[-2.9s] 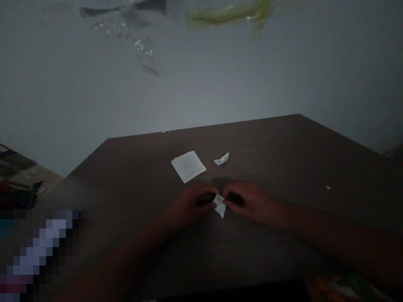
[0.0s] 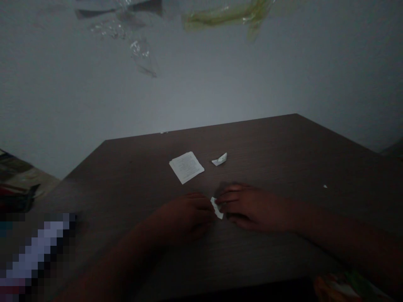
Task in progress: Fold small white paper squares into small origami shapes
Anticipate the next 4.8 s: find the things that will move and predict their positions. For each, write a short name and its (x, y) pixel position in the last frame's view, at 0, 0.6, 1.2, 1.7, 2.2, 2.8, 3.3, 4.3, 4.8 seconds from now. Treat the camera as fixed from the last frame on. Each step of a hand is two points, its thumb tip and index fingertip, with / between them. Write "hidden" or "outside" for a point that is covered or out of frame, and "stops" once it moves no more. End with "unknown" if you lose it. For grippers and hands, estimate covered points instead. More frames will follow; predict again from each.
left hand: (210, 225)/(217, 231) (206, 213)/(212, 217) (207, 212)/(211, 214) (208, 211)/(211, 214) (205, 212)/(212, 213) (205, 213)/(218, 214) (209, 223)/(222, 213) (201, 204)/(210, 198) (208, 202)/(211, 202)
right hand: (227, 219)/(219, 220) (229, 218)/(218, 217) (228, 215)/(218, 218) (227, 215)/(219, 217) (227, 213)/(217, 216) (226, 208)/(219, 209) (224, 207)/(219, 207) (228, 214)/(220, 213) (227, 210)/(220, 216)

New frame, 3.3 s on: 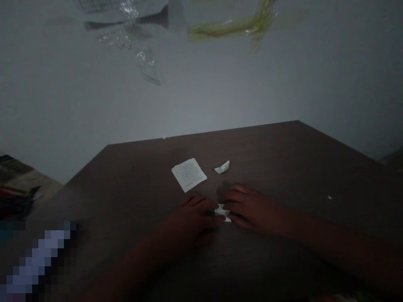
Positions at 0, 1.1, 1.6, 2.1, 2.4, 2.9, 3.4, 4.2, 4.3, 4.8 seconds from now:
left hand: (211, 232)/(225, 222) (203, 211)/(213, 205) (211, 210)/(214, 210) (209, 210)/(209, 210) (205, 206)/(207, 208) (216, 224)/(219, 226) (218, 231)/(224, 225) (228, 249)/(227, 237) (228, 247)/(227, 235) (219, 229)/(226, 225)
right hand: (227, 216)/(222, 215) (231, 223)/(222, 222) (229, 219)/(223, 225) unknown

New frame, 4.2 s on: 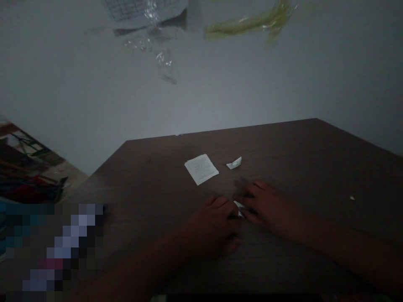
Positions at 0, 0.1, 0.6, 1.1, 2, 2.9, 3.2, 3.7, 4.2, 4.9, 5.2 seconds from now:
small folded white paper: (239, 209) (238, 210) (238, 208) (233, 203) (232, 205) (224, 215) (226, 215) (227, 217) (228, 211) (230, 210) (232, 213)
left hand: (238, 241)/(238, 230) (239, 239)/(237, 228) (229, 222)/(236, 219) (227, 208)/(235, 208) (227, 215)/(235, 210) unknown
right hand: (240, 211)/(233, 206) (240, 211)/(233, 208) (238, 208)/(232, 208) (237, 204)/(230, 204) (234, 216)/(229, 204) (235, 223)/(229, 222) (233, 221)/(228, 221) (231, 221)/(226, 219) (230, 215)/(231, 218) (232, 204)/(235, 210) (233, 205)/(236, 211)

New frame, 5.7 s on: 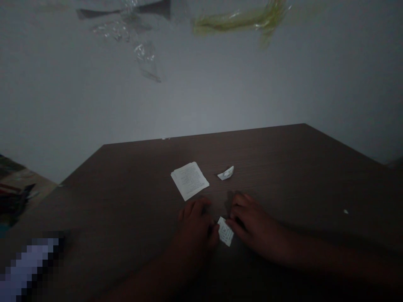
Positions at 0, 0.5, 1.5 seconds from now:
left hand: (211, 226)/(213, 233) (211, 226)/(214, 231) (207, 232)/(224, 223)

